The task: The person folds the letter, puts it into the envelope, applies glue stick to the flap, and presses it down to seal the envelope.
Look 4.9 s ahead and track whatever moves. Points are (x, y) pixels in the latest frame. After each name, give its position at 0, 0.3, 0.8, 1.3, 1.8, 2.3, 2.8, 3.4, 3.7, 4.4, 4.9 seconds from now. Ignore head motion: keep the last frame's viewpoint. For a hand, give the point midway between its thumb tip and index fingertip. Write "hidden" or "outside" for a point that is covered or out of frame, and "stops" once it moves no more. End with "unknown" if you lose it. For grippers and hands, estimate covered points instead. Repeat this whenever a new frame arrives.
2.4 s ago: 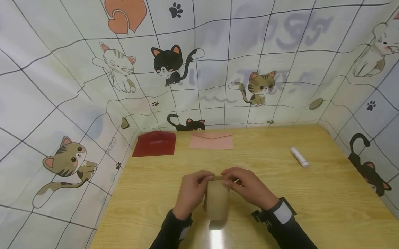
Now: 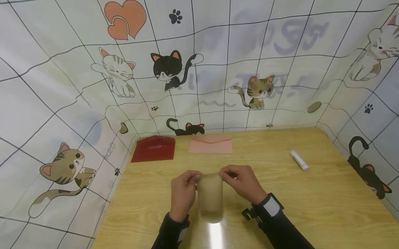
brown paper letter: (210, 194) (211, 191) (215, 191) (215, 194) (209, 186) (213, 191) (221, 192) (220, 198) (221, 205) (202, 209) (230, 164)
red envelope: (154, 149) (154, 149) (154, 149) (154, 149) (154, 149) (154, 149) (154, 149) (171, 193) (174, 196) (200, 190) (207, 183)
left hand: (203, 176) (201, 176) (214, 179) (214, 178) (198, 171) (207, 174) (172, 155) (171, 190) (170, 187) (188, 186) (202, 183)
right hand: (221, 175) (218, 174) (214, 181) (215, 183) (230, 187) (220, 186) (232, 194) (233, 200) (232, 207) (212, 210) (241, 168)

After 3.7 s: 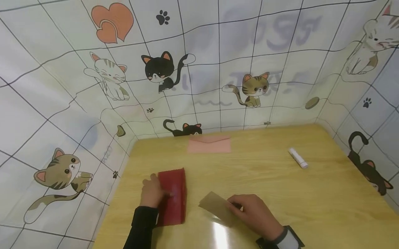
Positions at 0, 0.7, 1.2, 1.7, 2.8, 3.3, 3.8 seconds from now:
brown paper letter: (216, 206) (196, 210) (225, 164) (216, 169) (218, 173) hidden hidden
red envelope: (171, 197) (196, 191) (202, 184) (201, 177) (206, 178) (209, 181) (190, 166)
left hand: (167, 188) (185, 187) (198, 184) (200, 180) (203, 185) (205, 188) (195, 178)
right hand: (227, 207) (206, 211) (236, 168) (227, 175) (225, 178) (223, 182) (230, 177)

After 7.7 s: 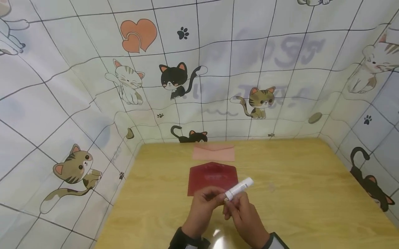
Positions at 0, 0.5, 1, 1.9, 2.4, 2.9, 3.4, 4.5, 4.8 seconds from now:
white glue stick: (239, 189) (214, 157) (193, 151) (225, 187) (222, 186) (223, 187) (226, 186) (221, 187) (226, 165)
left hand: (227, 193) (213, 184) (197, 193) (228, 185) (227, 185) (228, 185) (231, 187) (225, 183) (214, 193)
right hand: (232, 200) (243, 172) (196, 150) (232, 190) (231, 197) (230, 196) (234, 193) (222, 190) (225, 168)

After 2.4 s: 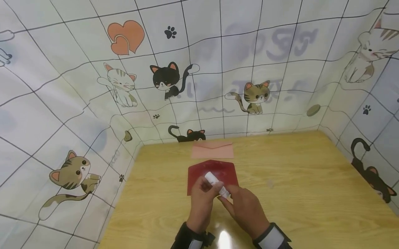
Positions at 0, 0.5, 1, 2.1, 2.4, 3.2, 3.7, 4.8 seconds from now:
white glue stick: (217, 185) (218, 185) (220, 184) (216, 185) (222, 163) (221, 164) (203, 165) (219, 180)
left hand: (223, 183) (224, 182) (227, 185) (221, 181) (212, 191) (205, 192) (206, 194) (225, 178)
right hand: (226, 194) (225, 193) (230, 191) (218, 187) (222, 165) (224, 168) (206, 170) (229, 184)

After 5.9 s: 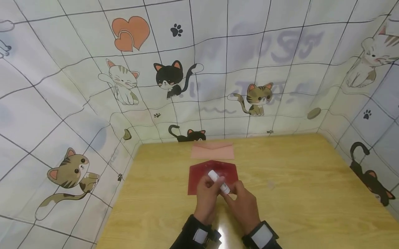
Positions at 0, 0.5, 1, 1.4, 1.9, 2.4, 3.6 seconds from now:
white glue stick: (219, 182) (220, 182) (218, 181) (227, 189) (229, 192) (233, 184) hidden
clear glue stick cap: (271, 185) (271, 185) (265, 183) (237, 183) hidden hidden hidden
left hand: (224, 179) (223, 180) (223, 184) (234, 190) (236, 195) (240, 186) unknown
right hand: (227, 193) (236, 188) (263, 183) (236, 186) (233, 189) (236, 186) unknown

